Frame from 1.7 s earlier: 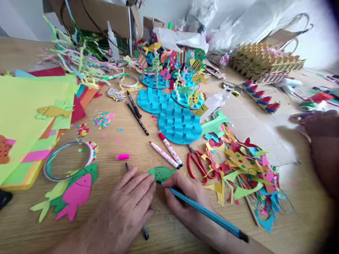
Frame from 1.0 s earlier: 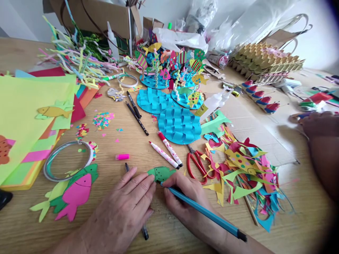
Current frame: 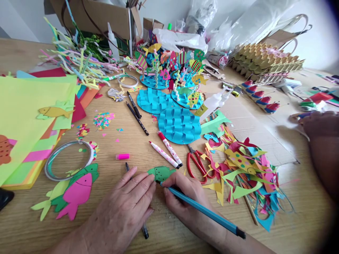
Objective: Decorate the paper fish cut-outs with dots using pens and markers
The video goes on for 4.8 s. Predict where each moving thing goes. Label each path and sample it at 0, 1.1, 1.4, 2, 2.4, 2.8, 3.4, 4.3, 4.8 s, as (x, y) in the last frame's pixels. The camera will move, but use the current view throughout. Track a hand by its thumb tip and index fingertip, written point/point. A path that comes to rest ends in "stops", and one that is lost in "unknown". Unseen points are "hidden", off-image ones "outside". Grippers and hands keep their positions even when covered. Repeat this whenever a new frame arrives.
left hand: (153, 196)/(159, 185) (153, 198)/(160, 185) (153, 198)/(160, 184) (153, 198)/(159, 185) (157, 202)/(159, 186) stops

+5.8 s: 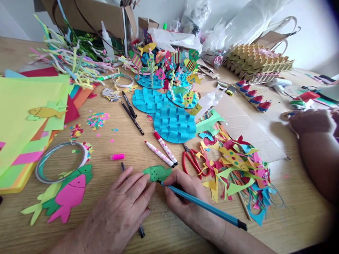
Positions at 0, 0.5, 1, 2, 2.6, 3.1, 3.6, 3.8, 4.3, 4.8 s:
left hand: (146, 196)/(158, 186) (148, 198)/(157, 185) (149, 198)/(158, 185) (150, 199)/(157, 186) (147, 197)/(157, 185) (149, 197)/(157, 185) (148, 198)/(157, 185) (148, 200)/(158, 185) (148, 198)/(157, 187) (151, 201)/(157, 187)

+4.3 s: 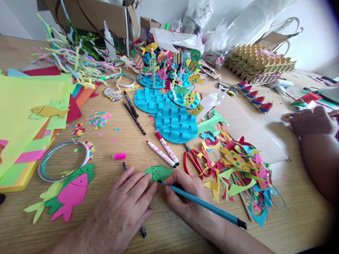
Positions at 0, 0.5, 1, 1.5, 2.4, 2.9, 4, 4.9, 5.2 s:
blue felt-tip pen: (203, 205) (203, 204) (203, 204) (204, 205) hidden (250, 205) (296, 249) stops
clear pen with black ends: (134, 200) (134, 200) (134, 200) (134, 200) (134, 200) (134, 200) outside (144, 241) (178, 247)
left hand: (150, 198)/(158, 187) (153, 201)/(159, 187) (153, 202)/(159, 185) (154, 201)/(158, 187) (145, 197)/(158, 189) (133, 195)/(144, 191) (165, 250)/(170, 241) (136, 234)/(144, 222) outside
right hand: (170, 186)/(167, 192) (170, 186)/(167, 191) (170, 186)/(167, 190) (170, 186)/(167, 190) (229, 179)/(206, 176) (213, 167)/(201, 156) (186, 211)/(172, 211) (172, 169)/(166, 170) outside

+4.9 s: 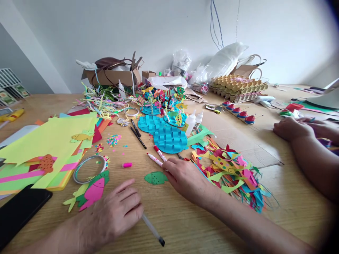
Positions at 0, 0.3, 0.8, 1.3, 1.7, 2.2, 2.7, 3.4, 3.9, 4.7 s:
clear pen with black ends: (145, 219) (166, 217) (212, 211) (200, 196) (195, 208) (151, 219) (131, 211) (134, 215) stops
white marker with pink pattern: (157, 162) (157, 162) (157, 162) (157, 162) (157, 162) (157, 162) (157, 162) (157, 162) (155, 160) (188, 181)
left hand: (138, 207)/(145, 210) (151, 216)/(154, 226) (131, 188)/(144, 185) (139, 197)/(150, 180) (136, 193)/(148, 183) (130, 203)/(156, 194) (114, 198)/(134, 199) (132, 194)/(149, 190) (138, 192)/(147, 197) (138, 189)/(146, 195)
right hand: (167, 172)/(163, 174) (155, 247)/(150, 227) (205, 211)/(190, 194) (190, 190)/(179, 183) (189, 196)/(176, 193) (146, 220)/(138, 211) (172, 188)/(161, 183) (166, 199)/(157, 191) (155, 159)/(155, 162) (184, 170)/(181, 173)

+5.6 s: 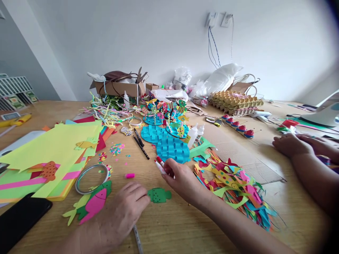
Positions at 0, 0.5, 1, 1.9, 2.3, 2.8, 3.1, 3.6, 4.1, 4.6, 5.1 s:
white marker with pink pattern: (165, 174) (165, 173) (185, 173) (176, 191) (174, 193) (174, 193) (174, 193) (176, 189) (174, 192) stops
green dotted paper fish: (159, 195) (158, 195) (159, 195) (158, 192) (157, 191) stops
left hand: (138, 202)/(149, 209) (137, 195)/(149, 201) (139, 202)/(154, 206) (140, 201)/(158, 200) (138, 206)/(159, 197) (138, 206)/(159, 197) (138, 205)/(159, 198) (144, 192)/(155, 199) (142, 194)/(155, 202) (141, 196)/(156, 200) (142, 196)/(157, 198)
right hand: (165, 174)/(163, 173) (163, 169)/(157, 166) (184, 182)/(180, 168) (168, 191)/(167, 195) (167, 193)/(165, 197) (166, 194)/(165, 196) (166, 193)/(165, 196) (166, 189)/(167, 195) (166, 193)/(165, 197) stops

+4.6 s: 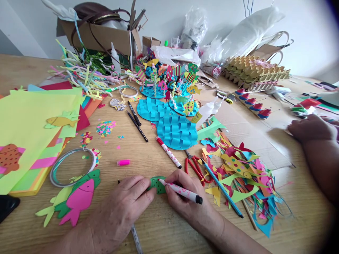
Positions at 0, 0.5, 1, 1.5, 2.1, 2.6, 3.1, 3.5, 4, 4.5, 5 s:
right hand: (169, 186)/(166, 189) (169, 184)/(166, 189) (169, 183)/(166, 188) (170, 185)/(167, 189) (168, 185)/(166, 190) (169, 185)/(166, 189) (171, 183)/(169, 188) (174, 187)/(173, 191) stops

